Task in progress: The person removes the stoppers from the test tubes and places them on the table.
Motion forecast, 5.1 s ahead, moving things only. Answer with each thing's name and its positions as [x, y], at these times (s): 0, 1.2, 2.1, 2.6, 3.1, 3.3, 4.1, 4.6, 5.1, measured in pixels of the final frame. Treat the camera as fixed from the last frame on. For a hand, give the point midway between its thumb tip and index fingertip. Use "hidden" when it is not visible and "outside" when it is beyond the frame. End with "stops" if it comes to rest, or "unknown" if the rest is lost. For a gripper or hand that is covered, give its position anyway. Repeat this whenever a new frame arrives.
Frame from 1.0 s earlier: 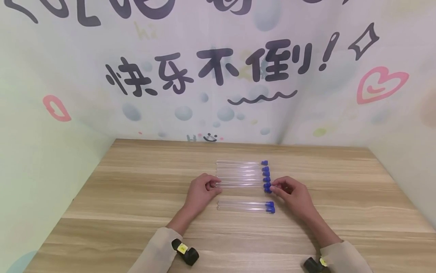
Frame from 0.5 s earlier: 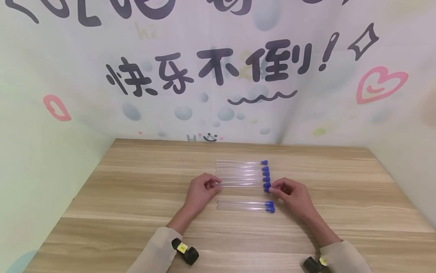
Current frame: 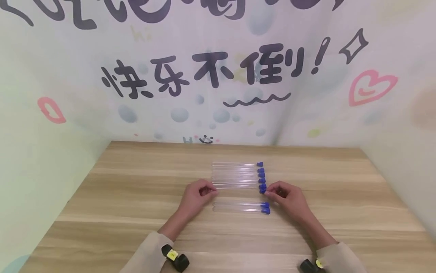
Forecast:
left hand: [217, 191] [217, 198] [218, 199] [218, 197] [219, 197] [219, 197] [220, 200] [221, 202] [219, 198]
right hand: [266, 193] [266, 201] stops

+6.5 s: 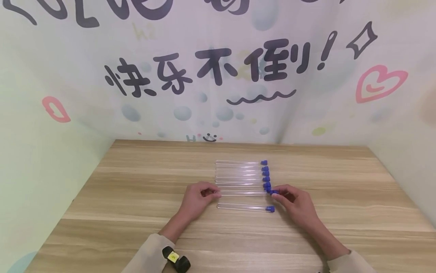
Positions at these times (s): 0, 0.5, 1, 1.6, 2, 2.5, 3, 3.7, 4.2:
left hand: [220, 194] [220, 194] [221, 194] [220, 193] [221, 192] [219, 192] [221, 200] [224, 208] [225, 205]
right hand: [272, 193] [270, 194] [270, 195] [271, 192] [272, 190] [278, 188] [275, 199] [271, 210] [271, 209]

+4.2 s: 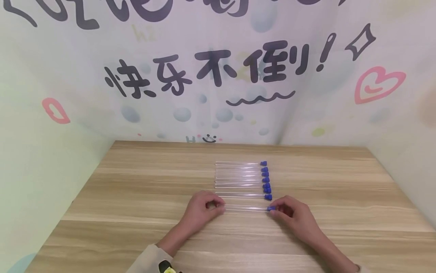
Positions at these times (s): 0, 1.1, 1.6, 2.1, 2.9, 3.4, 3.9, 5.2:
left hand: [224, 206] [228, 215] [227, 218] [225, 208] [225, 206] [226, 209] [226, 210] [224, 204]

